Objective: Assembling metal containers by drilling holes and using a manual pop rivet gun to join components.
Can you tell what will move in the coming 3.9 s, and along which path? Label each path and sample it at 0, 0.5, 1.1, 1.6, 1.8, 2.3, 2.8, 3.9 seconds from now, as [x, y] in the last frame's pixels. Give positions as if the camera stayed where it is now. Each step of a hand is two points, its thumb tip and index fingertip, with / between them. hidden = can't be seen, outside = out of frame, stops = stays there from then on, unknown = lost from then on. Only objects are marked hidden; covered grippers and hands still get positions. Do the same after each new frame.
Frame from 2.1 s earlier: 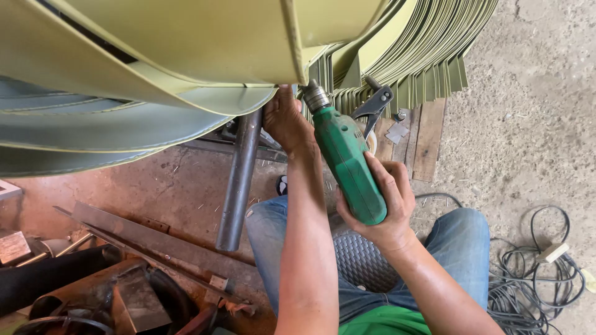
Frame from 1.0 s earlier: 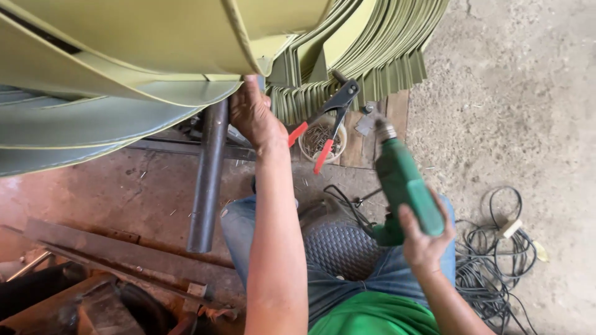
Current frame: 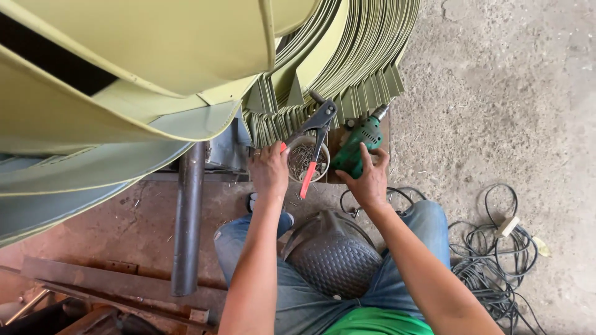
rivet gun with red handles: [312, 133] [308, 154] [264, 149] [262, 142] [261, 143] [255, 133] [260, 120] [268, 127]
left hand: [287, 151]/[280, 145] [283, 173]/[278, 163] [236, 112]/[235, 101] [227, 116]/[231, 104] [227, 119]/[231, 108] [243, 121]/[243, 105] [286, 101]/[235, 85] [273, 104]/[227, 89]
right hand: [338, 174]/[364, 143] [323, 159]/[317, 141] [271, 149]/[281, 140] [267, 152]/[280, 125] [268, 155]/[282, 127] [265, 146]/[276, 117] [292, 133]/[288, 108] [295, 129]/[299, 109]

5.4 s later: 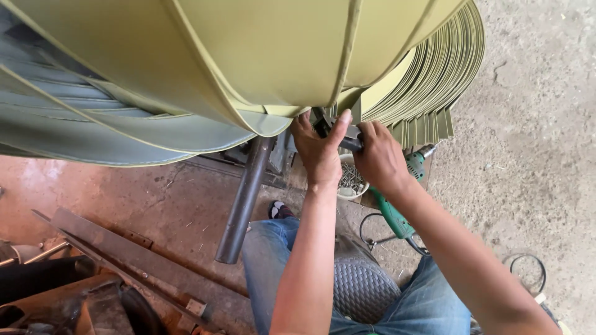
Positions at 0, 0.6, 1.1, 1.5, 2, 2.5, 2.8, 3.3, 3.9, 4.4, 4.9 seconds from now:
rivet gun with red handles: [346, 138] [345, 136] [340, 221] [271, 261] [274, 259] [274, 256] [270, 256] [273, 262] [301, 253] [317, 265] [297, 257]
small silver pop rivet: hidden hidden hidden hidden hidden hidden [336, 160] [339, 209] hidden hidden [339, 229]
left hand: [349, 116]/[304, 90] [348, 115]/[302, 92] [343, 234]/[336, 210] [278, 267]/[268, 248] [279, 265]/[269, 251] [280, 262]/[270, 248] [277, 263]/[265, 250] [277, 269]/[267, 254] [311, 262]/[295, 249] [327, 279]/[305, 254] [304, 269]/[291, 265]
right hand: [358, 147]/[360, 127] [351, 144]/[363, 138] [327, 243]/[326, 219] [337, 205]/[334, 199] [348, 163]/[346, 166] [342, 170]/[342, 168] [338, 163]/[340, 159] [346, 208]/[338, 205] [309, 246]/[299, 245] [324, 236]/[314, 233] [337, 233]/[334, 225]

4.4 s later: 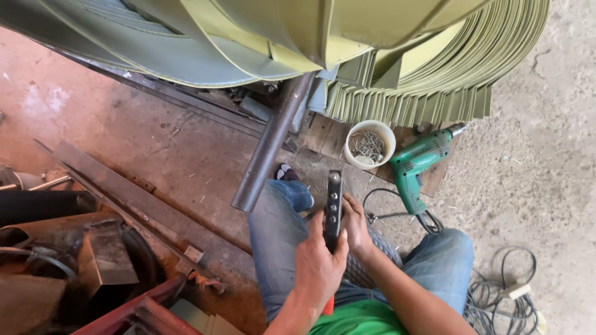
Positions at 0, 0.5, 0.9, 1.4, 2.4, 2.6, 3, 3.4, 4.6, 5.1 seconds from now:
rivet gun with red handles: [332, 223] [316, 212] [316, 211] [319, 213] [320, 218] [325, 217] [332, 197] [396, 145] [384, 121] [384, 121]
round assembly of curved metal blades: [251, 33] [251, 33] [251, 33] [251, 33] [251, 33] [251, 33] [251, 33] [251, 33] [282, 36] [283, 40]
small silver pop rivet: hidden [361, 189] [343, 180] [345, 185] [345, 185] [334, 173] [312, 149] [402, 91] hidden hidden
left hand: [345, 233]/[326, 208] [321, 223]/[309, 218] [318, 223]/[306, 216] [323, 228]/[310, 221] [328, 231]/[316, 215] [332, 227]/[321, 216] [340, 210]/[330, 206] [375, 165]/[369, 156] [312, 61]/[330, 52] [320, 57]/[340, 58]
right hand: [340, 200]/[329, 196] [359, 192]/[356, 185] [354, 181]/[346, 174] [352, 182]/[343, 177] [358, 198]/[358, 160] [324, 236]/[310, 206] [341, 212]/[334, 199] [397, 152]/[391, 148] [330, 62]/[343, 45] [336, 53]/[342, 37]

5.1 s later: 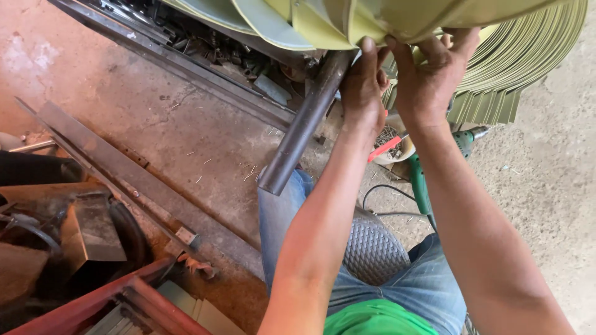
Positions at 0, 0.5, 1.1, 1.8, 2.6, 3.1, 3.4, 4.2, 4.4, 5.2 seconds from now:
green electric drill: [438, 158] [438, 158] [438, 158] [432, 159] [510, 208] [438, 155] [420, 154] [417, 153] stops
round assembly of curved metal blades: [349, 19] [365, 17] [354, 16] [333, 1] outside outside outside outside stops
left hand: [369, 45]/[386, 50] [385, 45]/[383, 43] [381, 43]/[368, 37] [372, 44]/[363, 45] [371, 36]/[364, 43] [373, 45]/[368, 45] [370, 48]/[369, 49] [370, 61]/[373, 72] [375, 58]/[375, 54] [366, 58]/[366, 57]
right hand: [390, 43]/[402, 26] [408, 45]/[418, 31] [406, 47]/[419, 32] [405, 191]/[451, 170] [515, 254]/[546, 209] [429, 201]/[473, 166] [405, 192]/[454, 157] [400, 182]/[455, 157] [400, 181]/[453, 155] [401, 180]/[454, 151]

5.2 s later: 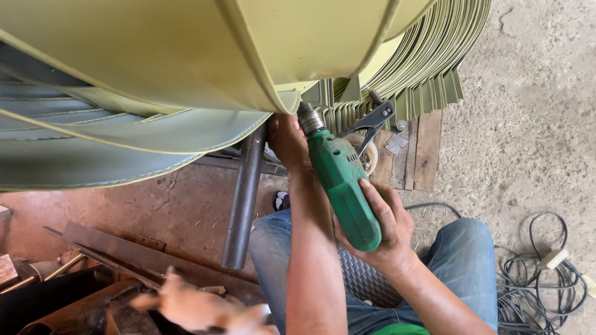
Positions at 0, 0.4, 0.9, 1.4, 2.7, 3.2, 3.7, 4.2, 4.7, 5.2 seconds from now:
green electric drill: [341, 182] [337, 181] [358, 215] [443, 167] [424, 156] stops
rivet gun with red handles: [370, 125] [370, 125] [370, 125] [370, 125] [338, 151] [329, 150] [327, 146] [329, 142] [352, 143] [339, 144]
left hand: [281, 101]/[284, 97] [275, 98]/[285, 102] [278, 105]/[282, 116] [338, 129]/[331, 130] [290, 118]/[293, 105] [297, 112]/[296, 97] [299, 112]/[296, 107] [301, 109]/[302, 104] [303, 114]/[306, 110] [303, 118]/[301, 107]
right hand: [338, 215]/[366, 178] [336, 210]/[361, 175] [354, 252]/[381, 216] [417, 186]/[455, 163] [326, 161]/[335, 149] [325, 160]/[342, 133] [328, 164]/[346, 132] [331, 159]/[349, 130] [354, 155]/[362, 124] [340, 155]/[349, 130]

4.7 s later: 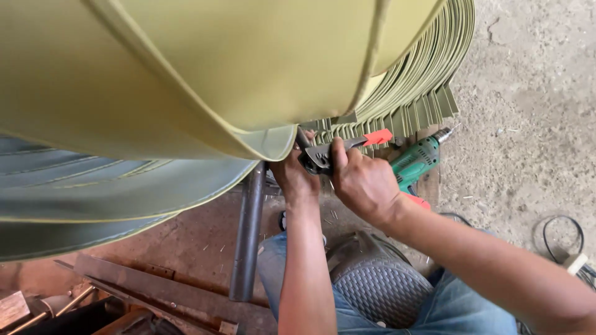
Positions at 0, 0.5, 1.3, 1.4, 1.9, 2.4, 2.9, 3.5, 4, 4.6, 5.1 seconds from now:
rivet gun with red handles: [335, 156] [323, 158] [335, 152] [331, 159] [333, 159] [331, 155] [333, 156] [336, 155] [333, 155] [330, 161] [326, 153]
left hand: [284, 132]/[288, 127] [284, 136]/[282, 125] [320, 136]/[293, 126] [313, 141]/[291, 133] [308, 142]/[302, 141] [305, 138]/[287, 134] [310, 138]/[305, 134] [313, 132]/[310, 127] [310, 132]/[308, 132] [308, 129]/[307, 127] [308, 146]/[315, 134]
right hand: [338, 168]/[342, 137] [324, 169]/[330, 144] [341, 171]/[337, 137] [345, 174]/[332, 141] [349, 169]/[347, 147] [342, 159]/[345, 142] [352, 164]/[347, 145] [348, 166]/[346, 140] [355, 168]/[349, 125] [349, 178]/[345, 133] [334, 154]/[334, 137]

